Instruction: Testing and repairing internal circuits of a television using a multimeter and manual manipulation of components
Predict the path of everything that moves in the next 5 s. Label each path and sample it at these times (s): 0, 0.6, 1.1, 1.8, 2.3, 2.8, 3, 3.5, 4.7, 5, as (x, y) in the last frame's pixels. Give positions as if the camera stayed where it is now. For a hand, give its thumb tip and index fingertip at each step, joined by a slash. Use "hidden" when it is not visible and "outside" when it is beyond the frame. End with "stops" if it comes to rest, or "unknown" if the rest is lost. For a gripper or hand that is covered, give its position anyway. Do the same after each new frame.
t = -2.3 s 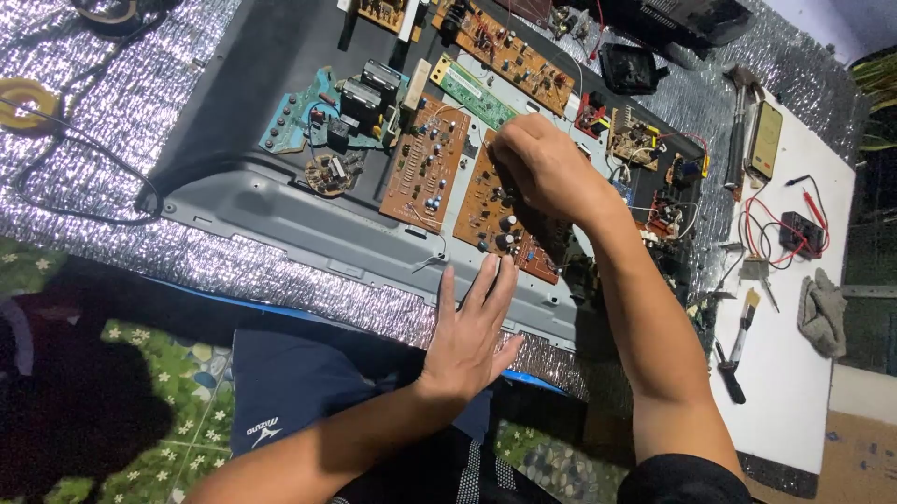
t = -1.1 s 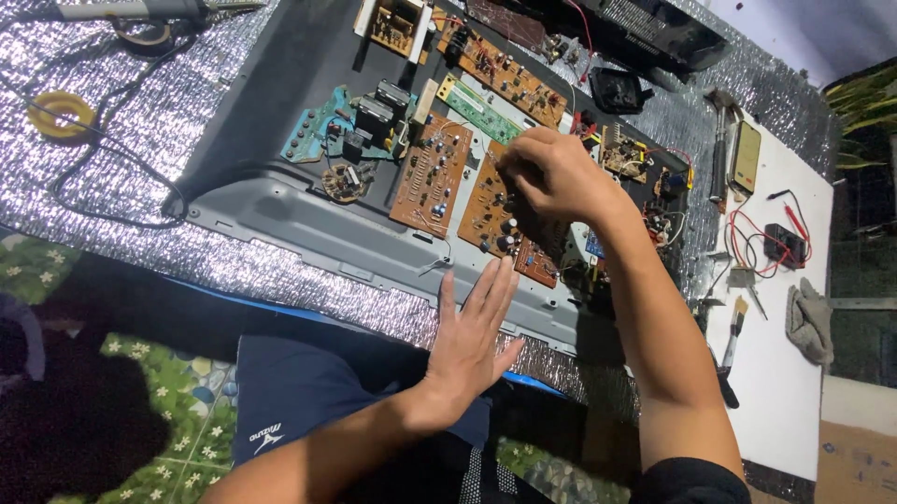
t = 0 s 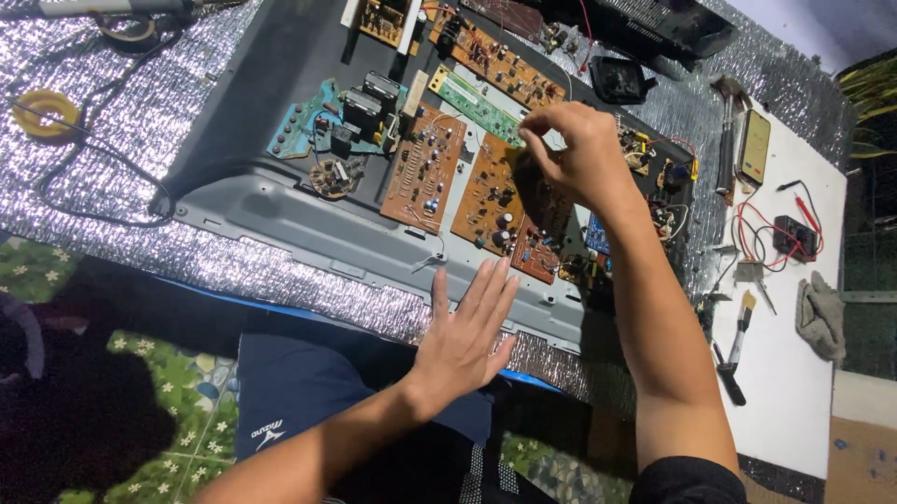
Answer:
left hand: (510, 330)/(519, 275) (515, 337)/(514, 274) (513, 336)/(515, 273) (510, 335)/(512, 272) (512, 334)/(514, 270) (520, 354)/(507, 288) (510, 393)/(522, 367) (398, 366)/(385, 375) (360, 356)/(336, 367) (362, 355)/(334, 367)
right hand: (526, 132)/(525, 126) (530, 124)/(531, 122) (525, 137)/(523, 131) (531, 128)/(531, 124) (520, 140)/(515, 126) (545, 106)/(540, 100) (549, 108)/(542, 100) (526, 130)/(534, 112) (532, 112)/(537, 113) (535, 122)/(531, 115)

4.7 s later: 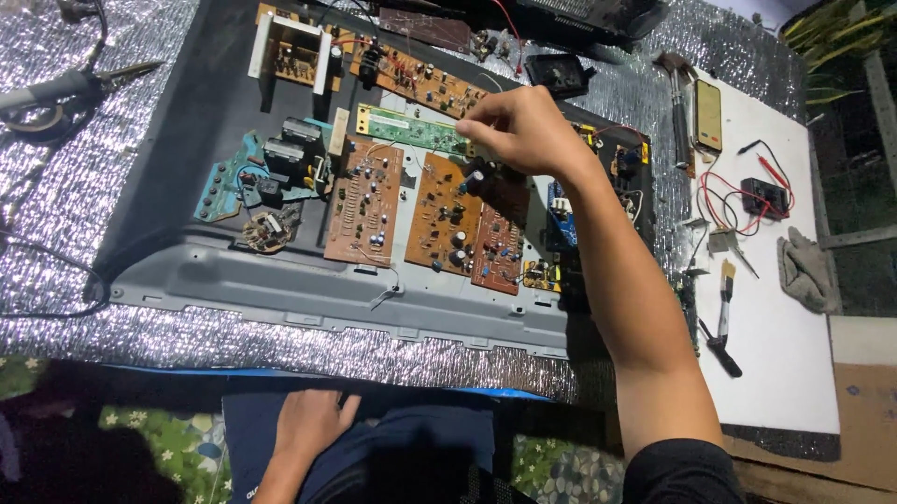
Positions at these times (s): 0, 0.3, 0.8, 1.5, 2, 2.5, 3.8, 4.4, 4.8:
right hand: (461, 128)/(468, 128) (466, 137)/(461, 131) (468, 129)/(463, 120) (459, 139)/(452, 127) (442, 142)/(443, 138) (407, 154)/(423, 151) (405, 140)/(393, 127) (396, 130)/(397, 123) (399, 133)/(399, 121)

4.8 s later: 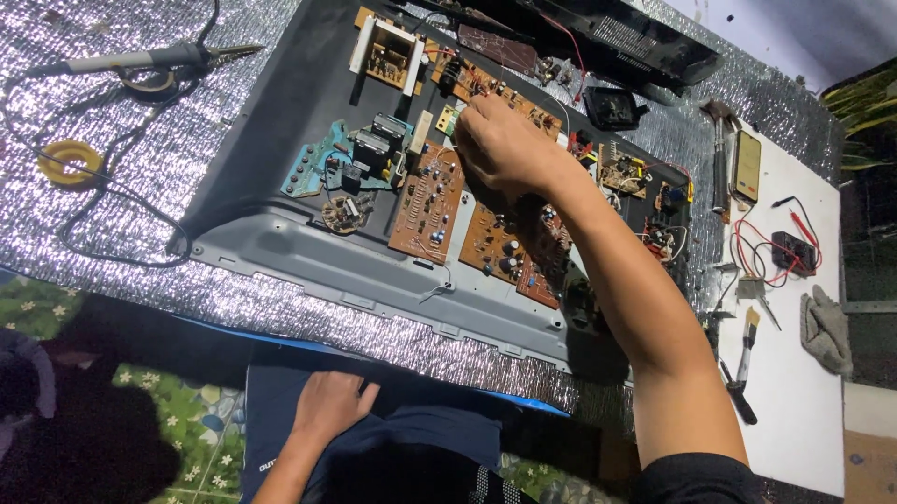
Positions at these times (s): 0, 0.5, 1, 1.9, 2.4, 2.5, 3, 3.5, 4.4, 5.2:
short thin white wire: hidden hidden hidden hidden (363, 222) (359, 223) (354, 225) (351, 222) (373, 187) (367, 198)
right hand: (469, 148)/(472, 137) (480, 153)/(470, 144) (493, 152)/(485, 127) (429, 271)/(421, 265) (380, 218)/(376, 210) (378, 217)/(373, 209) (367, 221)/(365, 214) (366, 218)/(366, 211) (392, 191)/(387, 194) (386, 195)/(380, 197)

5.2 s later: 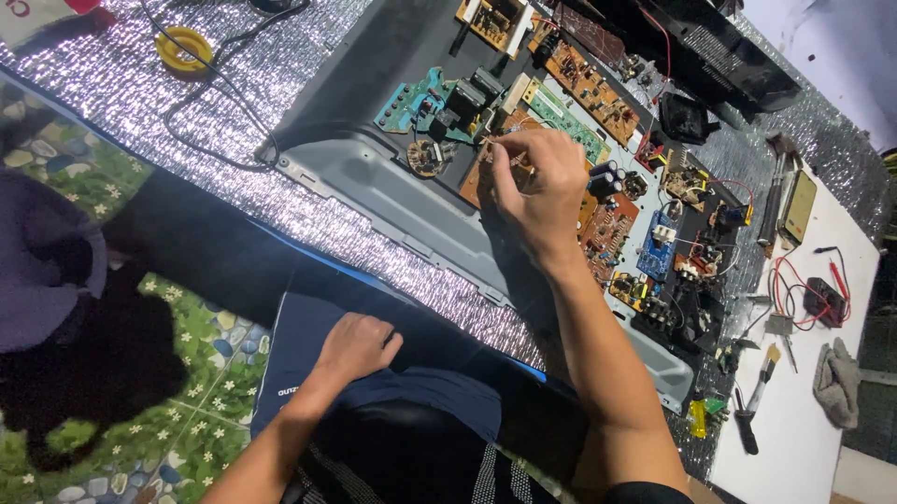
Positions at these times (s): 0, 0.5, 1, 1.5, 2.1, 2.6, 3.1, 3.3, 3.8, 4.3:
short thin white wire: (484, 141) (499, 137) (465, 159) (459, 160) (452, 159) (453, 158) (453, 160) (453, 160) (453, 158) (445, 157)
left hand: (397, 330)/(375, 352) (400, 331)/(377, 352) (401, 329)/(377, 351) (402, 330)/(377, 352) (403, 325)/(386, 343) (386, 254)/(366, 207) (448, 222)/(413, 147) stops
right hand: (502, 142)/(497, 142) (514, 139)/(512, 144) (479, 158)/(481, 156) (472, 158)/(472, 154) (466, 155)/(466, 153) (466, 156)/(465, 154) (467, 157)/(465, 157) (466, 159)/(465, 158) (464, 157)/(464, 153) (458, 161)/(456, 153)

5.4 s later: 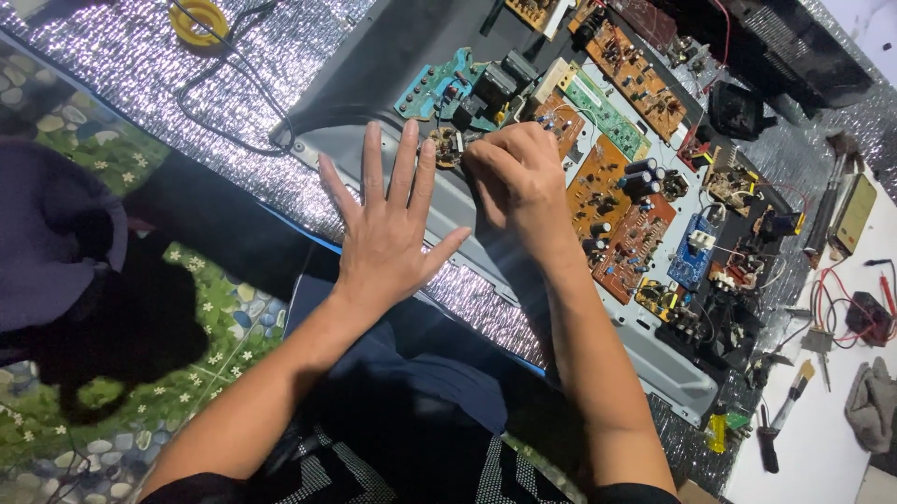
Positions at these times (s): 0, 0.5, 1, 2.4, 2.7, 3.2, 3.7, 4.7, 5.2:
short thin white wire: (461, 154) (465, 153) (480, 168) hidden hidden hidden hidden (477, 174) (476, 166)
left hand: (473, 228)/(428, 142) (454, 220)/(398, 143) (349, 300)/(331, 264) (368, 319)/(328, 303) (323, 332)/(299, 294) (318, 334)/(323, 318) (415, 224)/(414, 174) (433, 210)/(440, 151) (428, 206)/(434, 150)
right hand: (470, 165)/(469, 148) (475, 168)/(472, 151) (502, 166)/(513, 131) (521, 457)/(521, 437) (507, 237)/(501, 225) (526, 262)/(510, 243) (507, 191)/(501, 181) (491, 185)/(490, 174) (490, 171)/(491, 161)

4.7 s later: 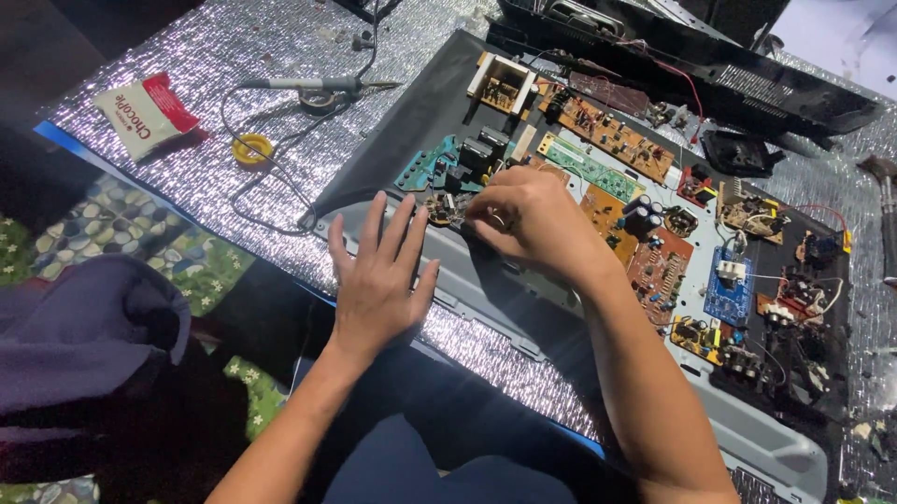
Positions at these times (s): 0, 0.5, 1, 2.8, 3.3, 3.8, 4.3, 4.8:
yellow lighter: hidden hidden hidden outside outside (520, 311) (466, 231) (472, 234)
left hand: (437, 258)/(429, 206) (433, 258)/(426, 209) (432, 260)/(424, 210) (344, 386)/(302, 370) (361, 385)/(312, 371) (343, 382)/(305, 364) (353, 382)/(319, 366) (345, 383)/(319, 370)
right hand: (478, 225)/(475, 217) (476, 216)/(475, 208) (473, 217)/(471, 207) outside/(873, 493) (889, 489)/outside (506, 327)/(499, 296) (462, 236)/(460, 234) (471, 227)/(466, 237)

